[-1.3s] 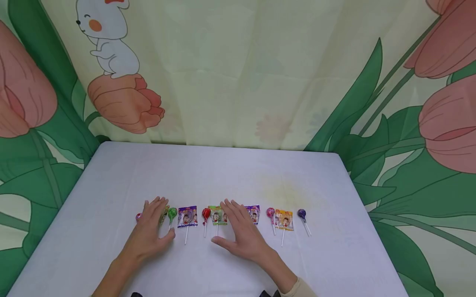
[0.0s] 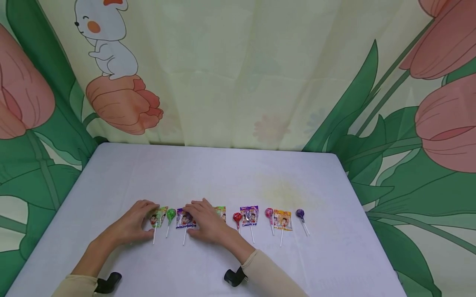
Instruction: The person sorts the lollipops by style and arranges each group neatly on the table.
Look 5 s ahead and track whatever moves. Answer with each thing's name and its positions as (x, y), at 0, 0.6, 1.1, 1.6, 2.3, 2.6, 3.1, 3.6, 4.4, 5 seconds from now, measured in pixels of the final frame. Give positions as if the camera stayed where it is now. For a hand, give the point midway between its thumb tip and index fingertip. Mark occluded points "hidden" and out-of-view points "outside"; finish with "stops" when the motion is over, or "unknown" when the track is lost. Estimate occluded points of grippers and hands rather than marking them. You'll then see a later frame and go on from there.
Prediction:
green packet lollipop: (158, 217) (159, 217) (159, 217) (159, 217) (160, 194) (162, 188) stops
left hand: (158, 221) (158, 221) (160, 222) (159, 221) (161, 196) (162, 190) stops

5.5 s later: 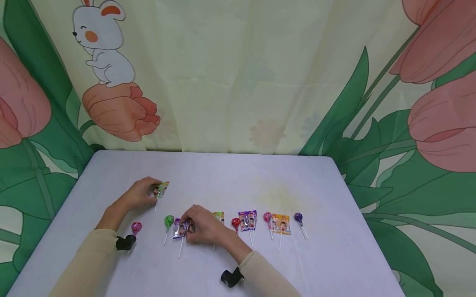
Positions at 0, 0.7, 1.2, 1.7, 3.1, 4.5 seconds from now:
purple packet lollipop: (182, 229) (182, 202) (177, 195) (175, 191) stops
right hand: (186, 229) (185, 204) (181, 196) (179, 191) (184, 199) (204, 226)

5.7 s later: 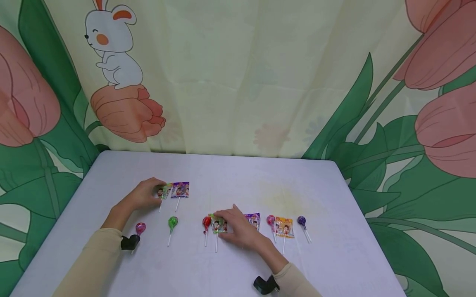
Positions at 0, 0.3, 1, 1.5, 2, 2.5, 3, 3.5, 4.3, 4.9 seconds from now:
green packet lollipop: (219, 224) (218, 224) (220, 224) (221, 224) (223, 224) (220, 214) (213, 203) (209, 199) (200, 192) (198, 190)
right hand: (218, 226) (218, 226) (219, 226) (221, 227) (222, 226) (220, 215) (212, 205) (208, 199) (200, 193) (198, 191)

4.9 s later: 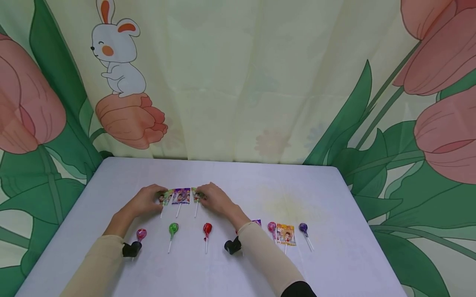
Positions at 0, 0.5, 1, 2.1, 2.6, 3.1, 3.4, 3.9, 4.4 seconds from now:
purple packet lollipop: (257, 223) (257, 223) (257, 223) (257, 223) (257, 223) (257, 223) (257, 223) (257, 223) (251, 235)
right hand: (199, 197) (198, 199) (202, 205) (215, 223) (225, 229) (236, 229) (244, 229) (253, 232) (255, 233)

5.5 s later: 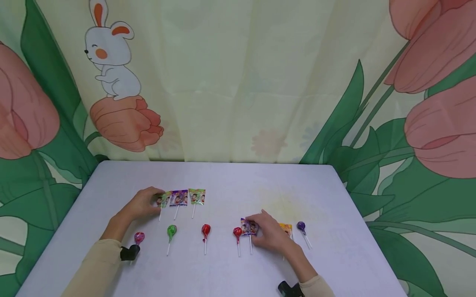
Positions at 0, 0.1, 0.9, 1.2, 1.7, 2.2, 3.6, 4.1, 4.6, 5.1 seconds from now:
purple packet lollipop: (249, 227) (250, 227) (246, 218) (241, 214) (235, 211) (226, 205) (215, 198) stops
right hand: (252, 230) (251, 229) (249, 220) (243, 217) (237, 213) (229, 208) (216, 201) (216, 202) (217, 204) (222, 210)

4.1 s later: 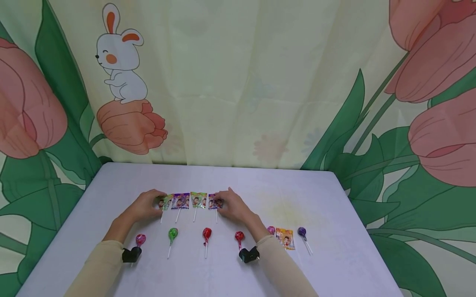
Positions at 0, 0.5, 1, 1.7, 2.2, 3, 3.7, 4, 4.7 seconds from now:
right hand: (217, 205) (219, 208) (224, 213) (230, 223) (236, 229) (258, 229) (271, 229) (277, 231) (289, 240)

